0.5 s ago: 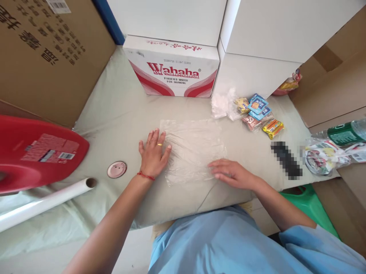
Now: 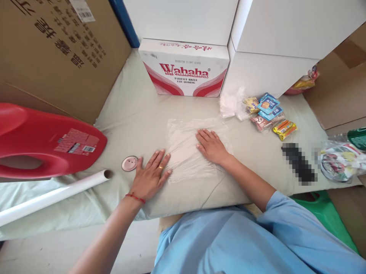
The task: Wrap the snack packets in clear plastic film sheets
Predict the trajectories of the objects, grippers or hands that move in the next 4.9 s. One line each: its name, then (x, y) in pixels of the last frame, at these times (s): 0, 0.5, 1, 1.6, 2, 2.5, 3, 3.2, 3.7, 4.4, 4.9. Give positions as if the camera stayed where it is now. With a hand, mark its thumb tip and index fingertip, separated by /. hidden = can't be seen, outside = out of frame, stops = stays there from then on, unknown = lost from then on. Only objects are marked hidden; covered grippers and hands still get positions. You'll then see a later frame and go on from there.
clear plastic film sheet: (196, 149) (196, 150) (200, 146) (200, 146) (200, 146) (200, 146) (200, 146) (200, 146) (200, 146) (198, 150) (194, 138)
round colorful pin badge: (130, 163) (130, 163) (130, 163) (129, 164) (124, 160) (194, 145) (200, 145) stops
left hand: (169, 169)/(170, 154) (177, 151)/(175, 155) (161, 159)/(151, 158) (140, 165)/(131, 161) (125, 162)/(127, 160) (189, 142)/(189, 143) (192, 147)/(190, 139) (189, 152)/(186, 140) (180, 155)/(177, 144) (177, 186)/(179, 180) (169, 144)/(171, 145)
right hand: (196, 146)/(194, 136) (198, 145)/(196, 136) (199, 144)/(196, 136) (199, 144)/(196, 136) (200, 144)/(196, 136) (202, 142)/(198, 133) (203, 141)/(198, 138) (198, 149)/(195, 143) (206, 141)/(202, 137) (229, 172)/(226, 170) (221, 134)/(220, 136)

